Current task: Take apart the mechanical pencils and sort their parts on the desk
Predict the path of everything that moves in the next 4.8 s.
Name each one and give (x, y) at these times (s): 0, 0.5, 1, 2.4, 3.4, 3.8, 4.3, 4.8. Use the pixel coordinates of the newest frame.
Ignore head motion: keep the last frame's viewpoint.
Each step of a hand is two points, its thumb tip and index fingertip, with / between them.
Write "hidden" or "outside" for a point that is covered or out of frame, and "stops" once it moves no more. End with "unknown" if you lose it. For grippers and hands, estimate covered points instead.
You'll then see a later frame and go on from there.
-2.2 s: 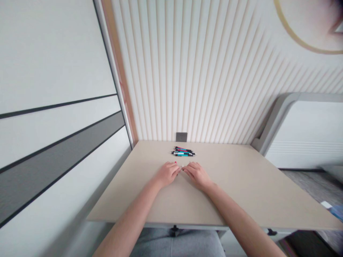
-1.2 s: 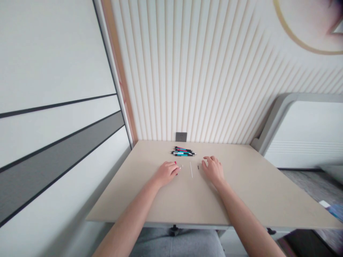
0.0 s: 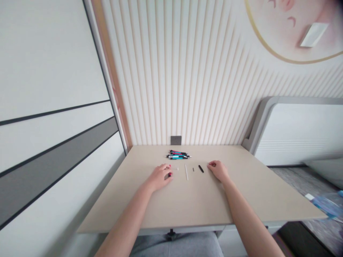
blue mechanical pencil barrel: (176, 158) (176, 158) (176, 158) (162, 156) (162, 161) (162, 161) (163, 162) (174, 167)
black pencil grip: hidden hidden hidden (168, 153) (168, 158) (168, 158) (171, 160) (182, 167)
left hand: (171, 178)/(173, 176) (172, 175)/(173, 174) (164, 164)/(167, 163) (158, 159)/(159, 159) (157, 164)/(159, 164) (158, 165)/(159, 164) (160, 165)/(161, 164) (168, 169)/(169, 168)
right hand: (209, 166)/(210, 165) (203, 165)/(201, 163) (201, 169)/(199, 165) (196, 160)/(192, 157) (184, 156)/(186, 150) (176, 159)/(177, 148) (176, 154)/(174, 149) (187, 165)/(186, 174)

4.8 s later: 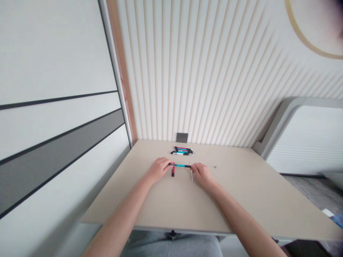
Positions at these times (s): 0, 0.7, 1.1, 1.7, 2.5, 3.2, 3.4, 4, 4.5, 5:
silver pencil tip cone: hidden hidden hidden hidden (196, 166) (212, 158) (221, 161) (219, 166) hidden hidden
right hand: (193, 165)/(191, 173) (195, 166)/(193, 174) (196, 165)/(194, 174) (197, 164)/(198, 174) (198, 165)/(193, 167) (213, 159)/(211, 158) (222, 163)/(219, 163) (219, 167)/(217, 168) (220, 168)/(217, 163) (215, 162)/(212, 160)

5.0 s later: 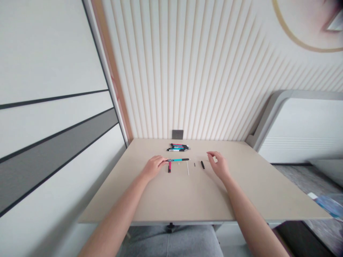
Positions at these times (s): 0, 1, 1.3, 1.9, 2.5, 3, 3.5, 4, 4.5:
blue mechanical pencil barrel: (176, 160) (178, 164) (179, 164) (179, 163) (179, 165) (180, 166) (180, 166) (175, 160) (175, 160)
black pencil grip: (185, 159) (187, 165) (188, 164) (189, 164) (190, 166) (190, 167) (192, 169) (203, 162) (197, 168)
right hand: (209, 156)/(206, 154) (191, 165)/(191, 167) (193, 164)/(190, 169) (191, 165)/(188, 164) (189, 168)/(187, 165) (189, 169)/(186, 163) (189, 168)/(186, 170) (200, 160)/(197, 158) (196, 162)/(195, 163)

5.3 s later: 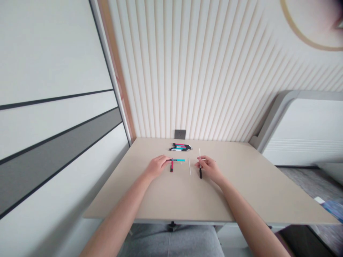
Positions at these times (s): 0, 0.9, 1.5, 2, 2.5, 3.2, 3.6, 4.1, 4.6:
blue mechanical pencil barrel: (178, 161) (178, 161) (178, 161) (181, 163) (181, 171) (167, 153) (166, 154) (166, 153) (167, 162)
white inner lead tube: (200, 157) (193, 169) (190, 166) stops
small white pencil eraser piece: hidden hidden hidden hidden hidden (202, 157) (189, 158) (182, 160) (183, 163)
left hand: (170, 162)/(172, 161) (170, 162)/(172, 161) (169, 162)/(172, 161) (172, 165)/(174, 163) (177, 170)/(178, 169) (163, 157)/(165, 154) (164, 157)/(167, 154) (165, 158)/(167, 155) (165, 167)/(169, 165)
right hand: (200, 160)/(198, 160) (196, 166)/(191, 165) (192, 175)/(191, 172) (192, 169)/(189, 163) (187, 175)/(186, 176) (204, 160)/(201, 158) (192, 163)/(189, 158) (185, 163)/(182, 158) (200, 161)/(197, 158)

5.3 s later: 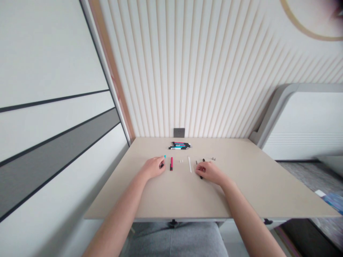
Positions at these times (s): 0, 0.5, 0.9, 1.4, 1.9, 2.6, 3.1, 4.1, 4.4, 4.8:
black pencil grip: (200, 175) (201, 174) (200, 165) (203, 157) (197, 166) (197, 164) (199, 161) (201, 156) (209, 157) (207, 160)
right hand: (199, 171)/(198, 174) (199, 171)/(196, 169) (200, 161)/(197, 160) (205, 154)/(204, 152) (199, 165)/(197, 163) (199, 165)/(196, 161) (202, 161)/(196, 158) (201, 159)/(201, 153) (208, 158)/(206, 156) (208, 162)/(205, 158)

